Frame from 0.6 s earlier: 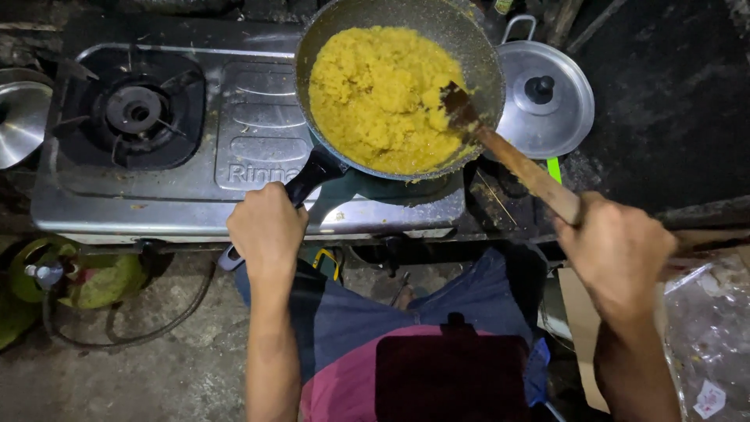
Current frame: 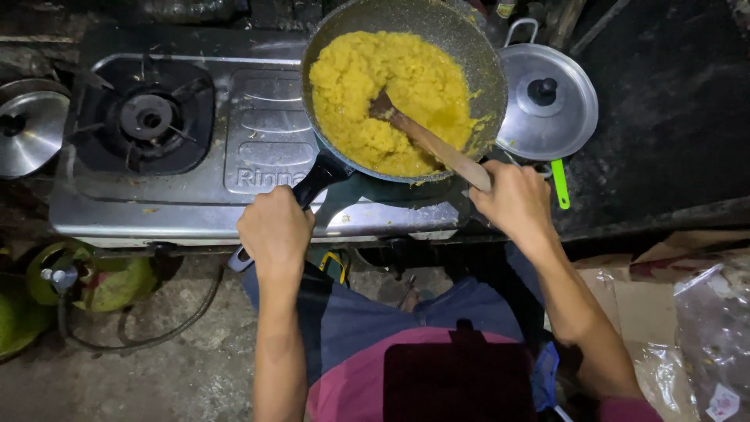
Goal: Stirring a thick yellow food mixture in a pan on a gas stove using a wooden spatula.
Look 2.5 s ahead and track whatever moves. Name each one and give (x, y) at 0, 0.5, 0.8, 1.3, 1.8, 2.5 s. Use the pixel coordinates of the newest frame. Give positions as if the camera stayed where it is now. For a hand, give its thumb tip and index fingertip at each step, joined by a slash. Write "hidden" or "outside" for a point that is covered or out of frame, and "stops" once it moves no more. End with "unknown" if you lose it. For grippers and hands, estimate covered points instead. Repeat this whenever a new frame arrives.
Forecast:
wooden spatula: (436, 145) (440, 147) (454, 148) (474, 145) (495, 130) (547, 145)
right hand: (476, 194)/(484, 179) (473, 211)/(483, 196) (488, 206)/(498, 199) (516, 194)/(527, 190) (564, 171)/(574, 177) (643, 205)/(653, 194)

